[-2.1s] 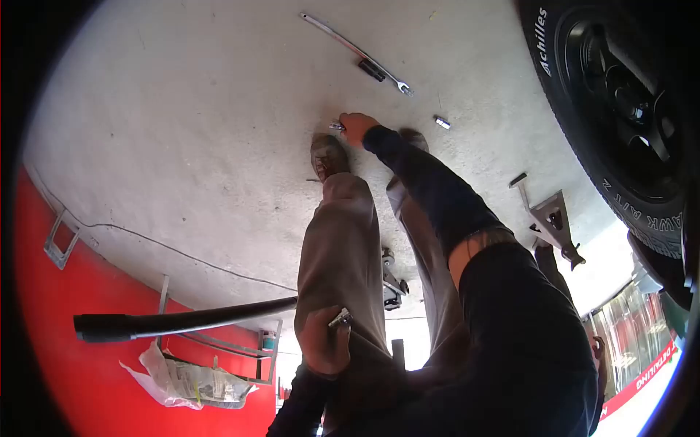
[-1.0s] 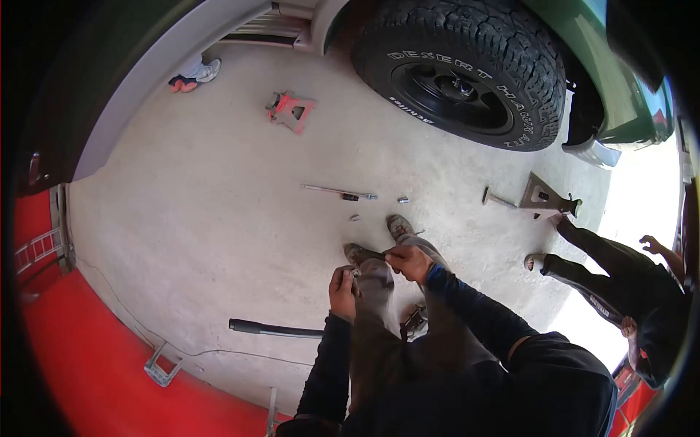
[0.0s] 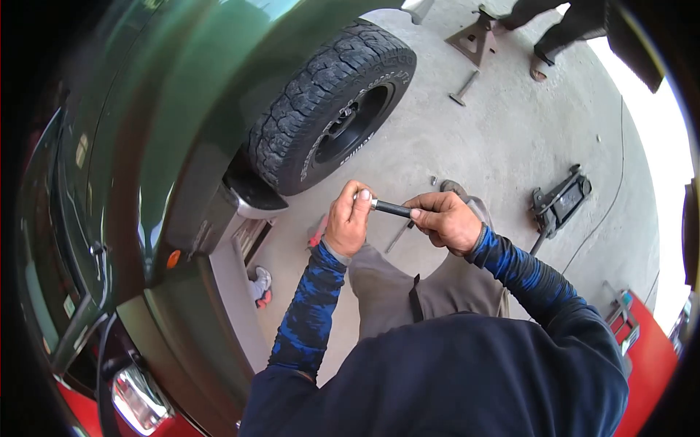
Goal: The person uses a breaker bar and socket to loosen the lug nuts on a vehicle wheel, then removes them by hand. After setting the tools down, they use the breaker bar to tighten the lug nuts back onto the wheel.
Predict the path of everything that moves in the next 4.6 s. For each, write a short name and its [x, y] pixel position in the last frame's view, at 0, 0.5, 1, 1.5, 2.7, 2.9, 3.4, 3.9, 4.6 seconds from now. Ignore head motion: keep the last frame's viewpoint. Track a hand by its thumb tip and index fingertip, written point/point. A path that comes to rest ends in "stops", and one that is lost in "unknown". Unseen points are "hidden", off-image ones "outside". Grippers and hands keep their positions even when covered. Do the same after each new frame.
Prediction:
long chrome breaker bar: [396, 237] [396, 237] [396, 237] [396, 237] [403, 233] [403, 230] [368, 209] [359, 179] [343, 164]
black socket extension bar: [398, 210] [397, 151] [375, 117] [360, 107] [363, 112] stops
chrome lug socket: [369, 202] [393, 134] [366, 109] hidden hidden hidden hidden hidden hidden
left hand: [366, 190]/[372, 197] [326, 129]/[328, 102] [322, 131]/[323, 98] [319, 130]/[323, 99] [307, 126]/[304, 107] [317, 128]/[322, 109] [363, 207]/[356, 180] [344, 194]/[341, 191] [334, 176]/[334, 165]
right hand: [414, 211]/[404, 215] [397, 159]/[396, 153] [379, 122]/[377, 119] [360, 108]/[361, 108] [411, 201]/[421, 203] [413, 203]/[420, 203] [400, 158]/[400, 157] [378, 132]/[373, 135] [369, 117]/[370, 118]

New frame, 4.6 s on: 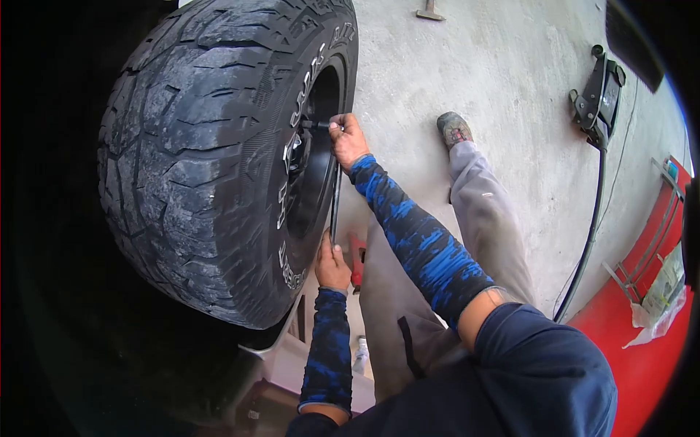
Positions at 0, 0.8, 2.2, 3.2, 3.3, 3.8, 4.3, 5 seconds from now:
long chrome breaker bar: [336, 191] [340, 193] [341, 180] [340, 173] [334, 178] [331, 188] [333, 179] [441, 133]
black socket extension bar: [322, 125] [323, 125] [320, 126] [318, 124] [313, 124] [317, 127] [312, 127] [376, 106]
chrome lug socket: hidden hidden [301, 124] hidden hidden hidden hidden [352, 103]
left hand: [338, 247]/[328, 229] [344, 254]/[336, 235] [338, 217]/[330, 200] [333, 268]/[321, 248] [328, 266]/[316, 254] [335, 245]/[331, 259] [345, 218]/[342, 223] [423, 118]/[452, 149]
right hand: [329, 126]/[332, 124] [337, 120]/[337, 123] [331, 129]/[333, 116] [326, 116]/[326, 121] [317, 118]/[318, 119] [317, 120]/[315, 126] [312, 126]/[314, 132] [475, 102]/[473, 99]

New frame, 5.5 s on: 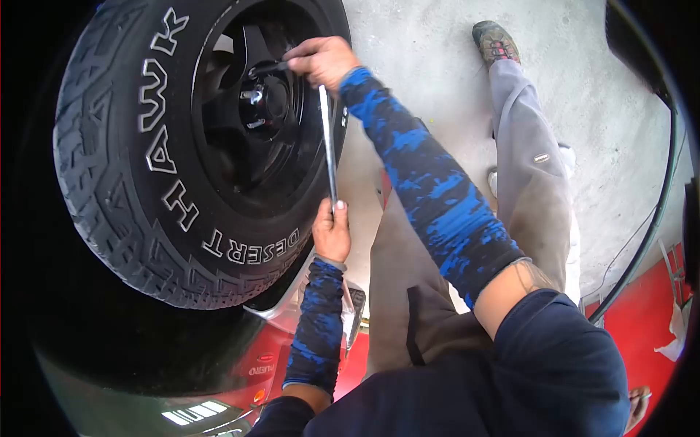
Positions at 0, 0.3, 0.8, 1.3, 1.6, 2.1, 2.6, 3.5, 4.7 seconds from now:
long chrome breaker bar: [328, 137] [372, 184] [312, 202] [310, 190] [312, 184] [316, 182] [316, 181] [371, 98] [351, 168]
black socket extension bar: [279, 67] [353, 109] [288, 125] [290, 132] [294, 133] [294, 128] [295, 128] [304, 113] [325, 113]
chrome lug socket: [256, 72] [324, 105] hidden hidden hidden hidden hidden hidden [305, 110]
left hand: [342, 203]/[342, 212] [360, 241]/[355, 243] [313, 272]/[318, 265] [320, 255]/[312, 249] [320, 254]/[313, 247] [319, 263]/[312, 252] [322, 254]/[320, 247] [410, 74]/[421, 75] [356, 213]/[350, 215]
right hand: [291, 64]/[288, 57] [372, 116]/[367, 106] [295, 122]/[293, 121] [296, 211]/[294, 225] [298, 203]/[311, 204] [303, 191]/[309, 194] [306, 195]/[310, 201] [455, 137]/[461, 133] [340, 119]/[334, 114]

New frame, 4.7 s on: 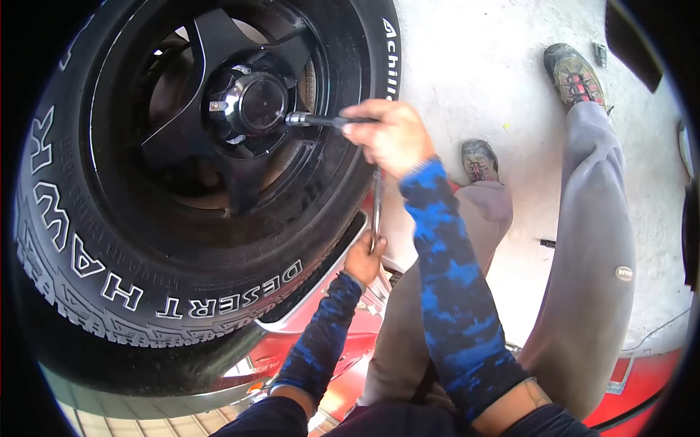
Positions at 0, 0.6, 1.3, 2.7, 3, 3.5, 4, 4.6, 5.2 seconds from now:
long chrome breaker bar: [377, 191] [330, 245] [271, 257] [335, 262] [326, 259] [332, 255] [249, 263] [356, 211] [295, 160]
black socket extension bar: [329, 121] [270, 162] [246, 154] [311, 151] [291, 157] [288, 168] [258, 152] [330, 67] [259, 53]
chrome lug socket: [297, 119] [240, 154] [231, 153] [288, 147] [271, 155] [265, 166] [242, 152] [300, 60] hidden
left hand: [384, 241]/[379, 240] [351, 293]/[348, 294] [275, 364]/[281, 356] [319, 380]/[323, 352] [322, 368]/[325, 344] [334, 355]/[334, 332] [202, 401]/[225, 340] [333, 360]/[327, 314] [301, 313]/[302, 275]
right hand: [349, 131]/[347, 120] [282, 171]/[287, 158] [254, 160]/[263, 157] [331, 157]/[328, 162] [315, 157]/[312, 160] [306, 179]/[302, 172] [268, 142]/[268, 150] [354, 74]/[347, 80] [271, 52]/[278, 55]

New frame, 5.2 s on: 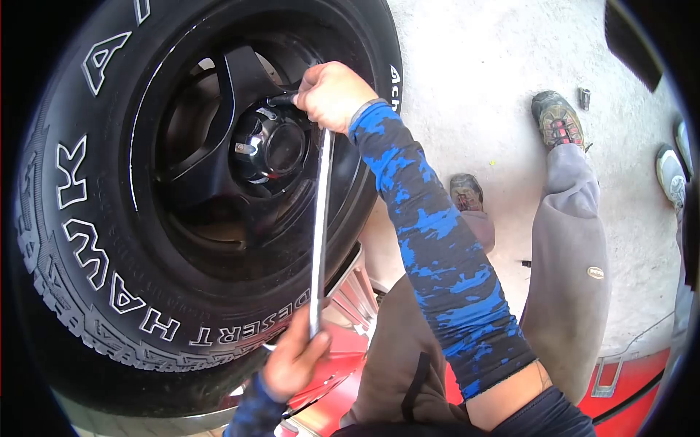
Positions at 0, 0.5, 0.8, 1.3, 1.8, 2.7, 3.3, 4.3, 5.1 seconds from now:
long chrome breaker bar: [322, 208] [335, 191] [353, 179] [401, 106] [275, 46] [394, 259] [284, 295] [276, 288] [307, 259]
black socket extension bar: [285, 99] [285, 101] [315, 96] [348, 78] [246, 154] [357, 187] [253, 180] [231, 219] [266, 184]
left hand: [325, 336]/[323, 304] [350, 263]/[353, 274] [369, 249]/[367, 250] [434, 183]/[435, 181] unknown
right hand: [299, 101]/[302, 102] [294, 103]/[303, 101] [331, 213]/[336, 221] [397, 125]/[403, 119] [572, 68]/[572, 62] [376, 195]/[375, 184] [258, 181]/[267, 183] [261, 296]/[272, 301] [289, 284]/[303, 279]

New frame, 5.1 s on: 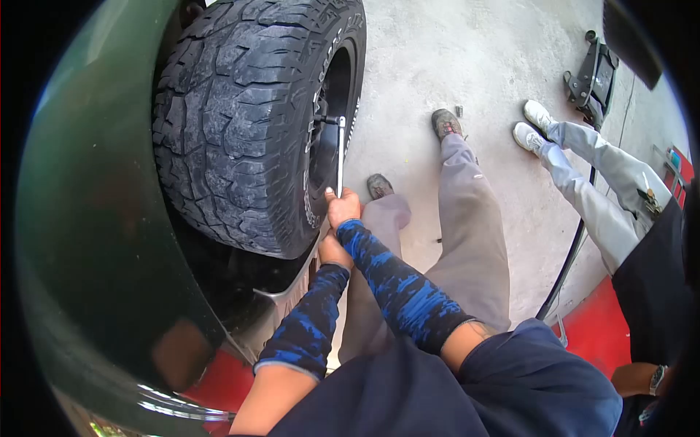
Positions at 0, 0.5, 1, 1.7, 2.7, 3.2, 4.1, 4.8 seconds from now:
long chrome breaker bar: [340, 169] [368, 95] [358, 175] [373, 171] [344, 161] [346, 157] [360, 141] [369, 68]
black socket extension bar: [330, 120] [313, 128] [333, 120] [365, 116] [333, 120] [334, 117] [326, 126] [347, 104]
left hand: [349, 231]/[340, 227] [403, 51]/[413, 50] [384, 239]/[385, 257] [368, 231]/[364, 236] [353, 198]/[351, 209] [359, 199]/[356, 195] [395, 158]/[398, 162] [356, 43]/[362, 36]
right hand: [327, 187]/[329, 191] [431, 137]/[432, 140] [343, 111]/[331, 122] [377, 121]/[370, 119] [344, 147]/[341, 153] [340, 165]/[340, 176] [367, 153]/[371, 150] [441, 145]/[445, 140]

